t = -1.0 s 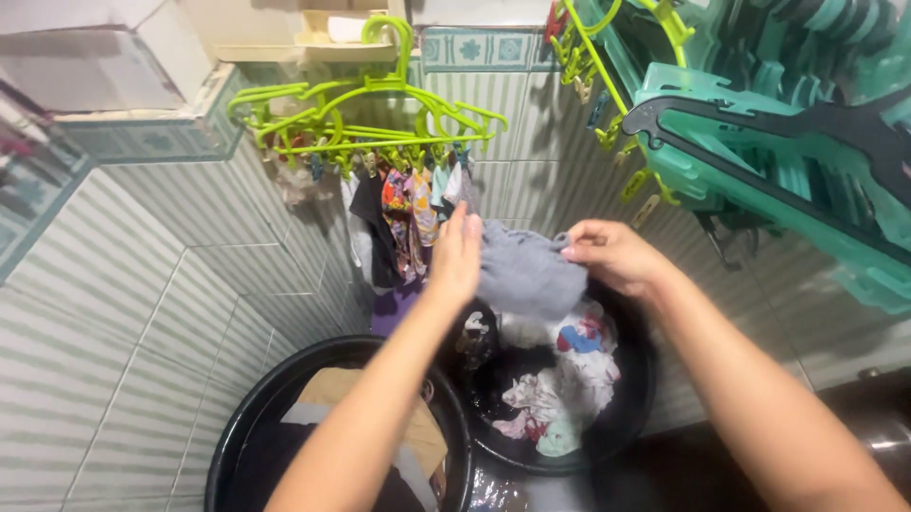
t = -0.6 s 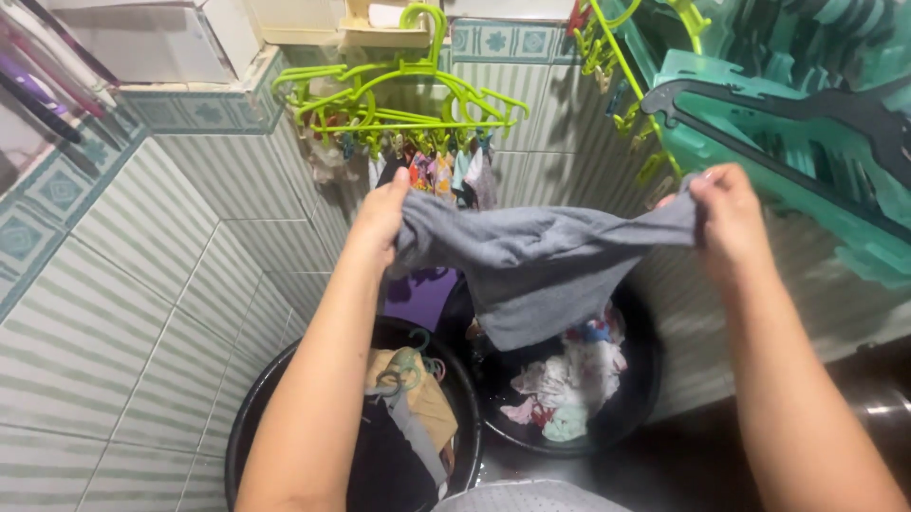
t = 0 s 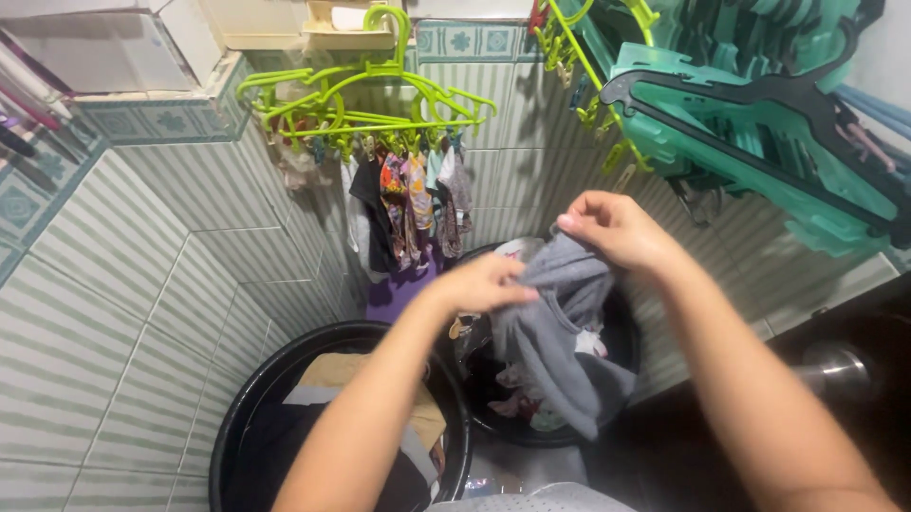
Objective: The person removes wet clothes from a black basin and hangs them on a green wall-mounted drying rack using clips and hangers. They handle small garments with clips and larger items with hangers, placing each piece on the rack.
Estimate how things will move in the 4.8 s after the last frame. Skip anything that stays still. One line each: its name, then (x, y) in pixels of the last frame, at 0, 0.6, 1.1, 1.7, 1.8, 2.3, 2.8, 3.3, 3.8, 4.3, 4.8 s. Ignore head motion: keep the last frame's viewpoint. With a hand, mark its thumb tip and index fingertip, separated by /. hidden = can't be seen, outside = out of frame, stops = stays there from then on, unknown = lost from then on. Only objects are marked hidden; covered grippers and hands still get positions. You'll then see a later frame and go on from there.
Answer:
gray sleeveless top: (562, 327) (503, 340) (553, 320) (566, 309) (544, 293) (534, 320) (558, 322) (599, 368) (565, 249) (502, 300) (518, 273)
black plastic hanger: (776, 102) (776, 102) (776, 102) (776, 102) (776, 102) (776, 102) (776, 102) (776, 102) (777, 102) (774, 161) (594, 208)
left hand: (535, 298)/(542, 285) (503, 318)/(496, 300) (541, 296)/(553, 268) (507, 283)/(541, 278) (509, 275)/(545, 265) (513, 355)/(506, 323) (572, 249)/(577, 216) (602, 306)/(606, 293) (615, 211)/(608, 171) (544, 177)/(544, 178) (511, 176)/(513, 164)
right hand: (563, 224)/(568, 228) (529, 301)/(555, 298) (583, 310)/(575, 305) (617, 282)/(581, 272) (598, 286)/(565, 280) (590, 336)/(589, 323) (594, 273)/(576, 254) (669, 276)/(653, 263) (806, 120)/(841, 91) (789, 158)/(768, 155) (604, 218)/(599, 199)

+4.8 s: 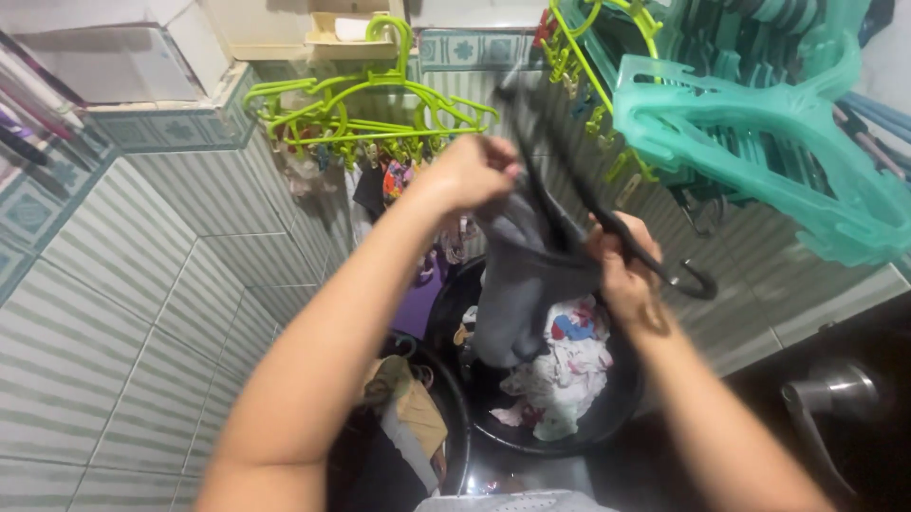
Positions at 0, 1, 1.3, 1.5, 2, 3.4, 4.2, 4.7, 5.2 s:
gray sleeveless top: (520, 284) (523, 309) (526, 290) (534, 302) (511, 316) (319, 474) (296, 477) stops
black plastic hanger: (598, 220) (565, 234) (567, 252) (558, 247) (501, 225) (370, 382) hidden hidden hidden
white garment with pink print: (512, 262) (512, 262) (512, 262) (512, 262) (512, 262) (512, 262) (512, 262) (528, 292) (506, 325)
left hand: (515, 185)/(517, 173) (436, 247)/(454, 215) (404, 227)/(433, 219) (445, 223)/(466, 209) (452, 242)/(454, 225) (329, 422)/(310, 372) (465, 399)/(458, 377) (495, 380)/(489, 360) (502, 350)/(477, 326)
right hand: (608, 231)/(603, 212) (588, 255)/(596, 246) (599, 276)/(608, 267) (569, 267)/(571, 254) (530, 247)/(531, 222) (397, 423)/(391, 429) (539, 329)/(571, 307) (534, 295)/(556, 253) (520, 333)/(524, 305)

